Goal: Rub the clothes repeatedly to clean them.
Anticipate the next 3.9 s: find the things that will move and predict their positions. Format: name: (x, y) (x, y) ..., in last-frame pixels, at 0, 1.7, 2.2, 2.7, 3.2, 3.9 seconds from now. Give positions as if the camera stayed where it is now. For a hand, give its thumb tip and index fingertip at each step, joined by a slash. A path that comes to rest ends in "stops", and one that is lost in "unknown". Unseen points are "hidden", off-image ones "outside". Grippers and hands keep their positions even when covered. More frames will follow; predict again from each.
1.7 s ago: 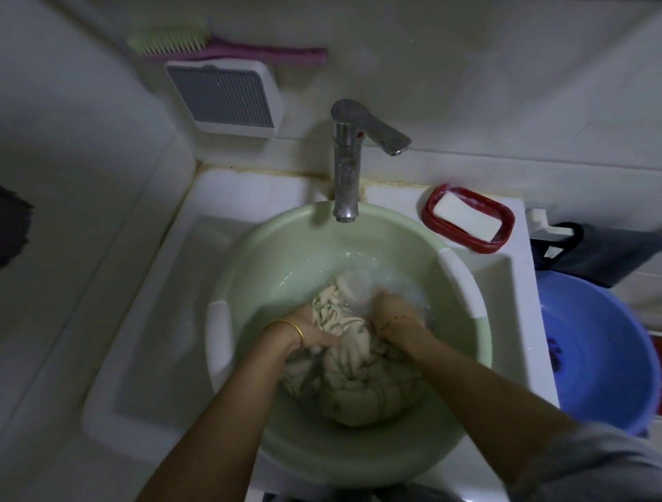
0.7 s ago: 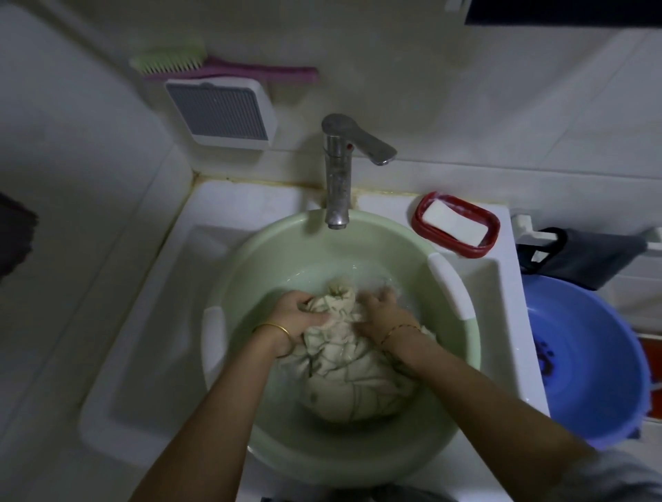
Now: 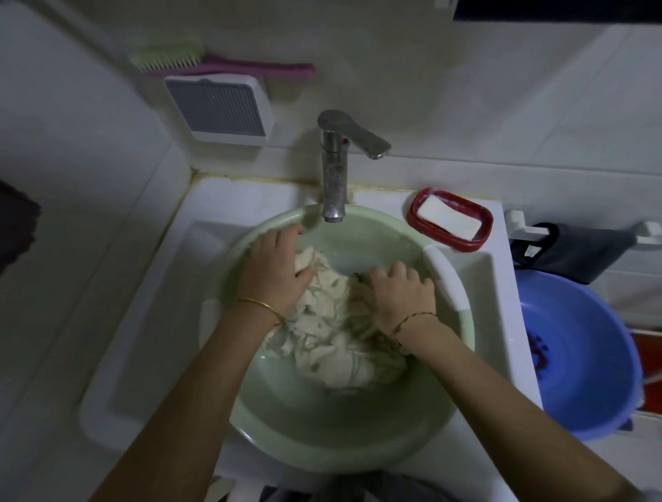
cream patterned garment: (333, 326) (329, 318) (324, 344) (346, 337) (329, 335) (328, 321)
left hand: (311, 267)/(300, 234) (317, 305)/(314, 273) (309, 277)/(322, 276) (322, 260)/(323, 277) (326, 354)/(305, 299) (307, 378)/(315, 312)
right hand: (379, 300)/(375, 277) (336, 302)/(345, 267) (323, 301)/(320, 304) (343, 264)/(351, 275) (356, 349)/(357, 304) (363, 329)/(358, 298)

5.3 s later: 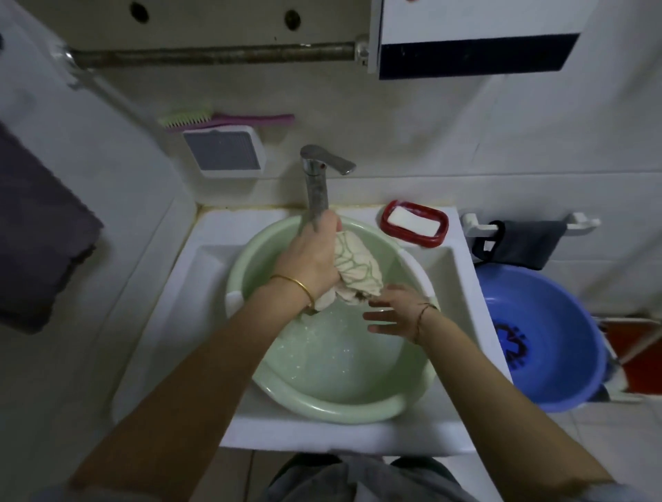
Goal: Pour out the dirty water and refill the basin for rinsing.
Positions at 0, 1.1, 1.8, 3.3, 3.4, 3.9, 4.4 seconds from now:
cream patterned garment: (350, 269) (334, 314) (353, 299) (366, 291) (371, 290) (346, 335) (323, 316)
light green plastic basin: (333, 319) (365, 322) (400, 317) (401, 315) (383, 315) (331, 319) (335, 319)
left hand: (336, 261)/(340, 232) (327, 286)/(352, 270) (347, 271)/(371, 252) (356, 266)/(385, 247) (364, 265)/(387, 248) (343, 314)/(356, 298) (344, 204)/(347, 190)
right hand: (373, 302)/(372, 294) (449, 280)/(464, 246) (414, 219)/(418, 183) (455, 226)/(475, 187) (455, 241)/(476, 214) (436, 293)/(445, 279) (391, 273)/(387, 246)

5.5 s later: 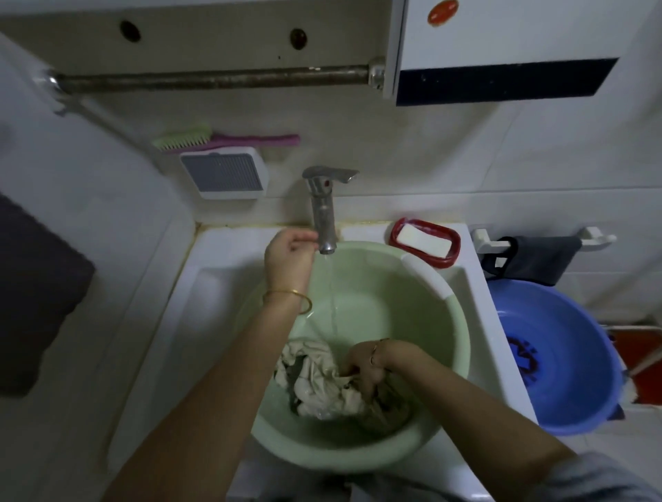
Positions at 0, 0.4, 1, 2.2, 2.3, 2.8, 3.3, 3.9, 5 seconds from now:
cream patterned garment: (331, 385) (344, 395) (342, 399) (340, 405) stops
left hand: (308, 247)/(318, 232) (317, 342)/(316, 337) (314, 346)/(310, 348) (324, 360)/(316, 344) (323, 360)/(315, 343) (325, 355)/(323, 341) stops
right hand: (362, 397)/(344, 374) (334, 366)/(352, 368) (333, 365)/(352, 373) (340, 377)/(340, 363) (341, 373)/(348, 344) (340, 375)/(354, 339) (340, 362)/(355, 339) stops

